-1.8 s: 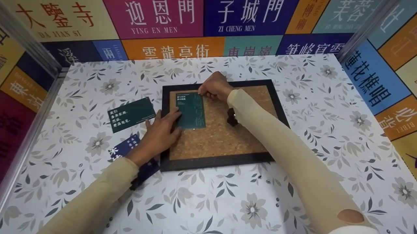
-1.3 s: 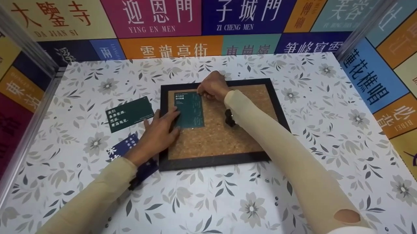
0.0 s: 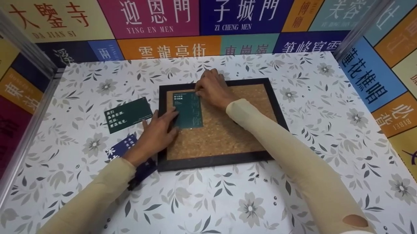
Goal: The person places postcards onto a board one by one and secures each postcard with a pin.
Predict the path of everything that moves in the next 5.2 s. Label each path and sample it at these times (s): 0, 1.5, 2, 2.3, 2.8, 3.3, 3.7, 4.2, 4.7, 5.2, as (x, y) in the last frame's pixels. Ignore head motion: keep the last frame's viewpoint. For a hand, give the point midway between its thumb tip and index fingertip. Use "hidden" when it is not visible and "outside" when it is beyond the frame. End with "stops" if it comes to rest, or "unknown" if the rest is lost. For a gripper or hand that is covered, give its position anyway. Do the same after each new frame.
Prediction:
left hand: (182, 116) (159, 133) (145, 143) (141, 145) (137, 147) (133, 141) (129, 129) (126, 114) (127, 112) (124, 111)

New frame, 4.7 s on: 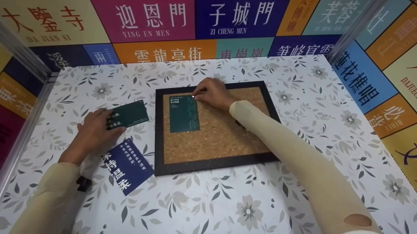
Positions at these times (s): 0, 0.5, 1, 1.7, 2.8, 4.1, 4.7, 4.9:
dark green postcard with four lines of large white text: (124, 117) (124, 117) (123, 117) (117, 119) (120, 123) (164, 130) (177, 137) (183, 137)
left hand: (123, 116) (120, 114) (119, 116) (108, 115) (111, 117) (155, 121) (170, 126) (176, 128)

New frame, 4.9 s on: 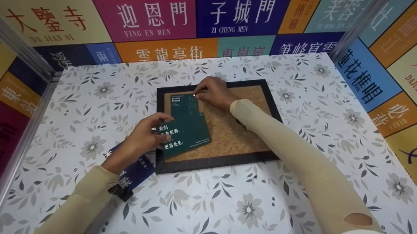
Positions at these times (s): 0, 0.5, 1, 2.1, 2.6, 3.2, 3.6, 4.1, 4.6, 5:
dark green postcard with four lines of large white text: (184, 135) (198, 140) (204, 141) (207, 144) stops
left hand: (177, 126) (190, 131) (197, 132) (201, 133) (201, 132) (200, 132) (199, 135) (199, 142) (198, 146) (197, 147)

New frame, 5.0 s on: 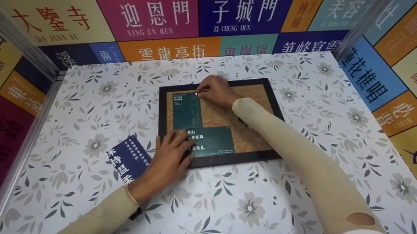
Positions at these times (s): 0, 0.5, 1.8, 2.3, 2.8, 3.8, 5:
small metal thumbtack: hidden hidden hidden hidden (266, 179) (258, 178) (244, 144)
right hand: (201, 91) (208, 90) (261, 160) (267, 174) (269, 178) (262, 177) (248, 143)

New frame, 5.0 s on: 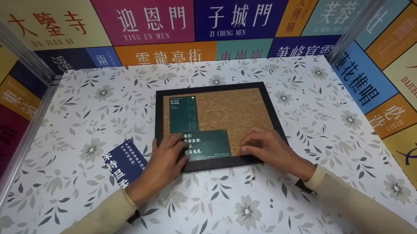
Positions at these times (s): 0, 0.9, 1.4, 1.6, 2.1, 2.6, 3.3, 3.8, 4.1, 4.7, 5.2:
small metal thumbtack: (240, 147) (234, 141) (230, 138) (228, 136) (226, 136) (224, 132) stops
right hand: (244, 146) (237, 139) (235, 136) (234, 134) (231, 133) (230, 130) stops

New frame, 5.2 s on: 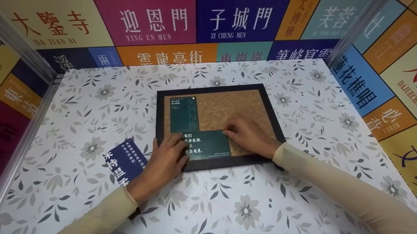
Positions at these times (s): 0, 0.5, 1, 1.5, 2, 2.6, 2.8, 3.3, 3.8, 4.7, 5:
navy blue postcard with white characters: (128, 166) (128, 166) (128, 166) (128, 166) (128, 166) (128, 166) (127, 165) (126, 161) (123, 156) (121, 143) (124, 137)
left hand: (193, 147) (193, 147) (176, 142) (150, 142) (136, 148) (129, 153) (128, 152) (123, 151) (120, 143) (115, 129) (117, 124)

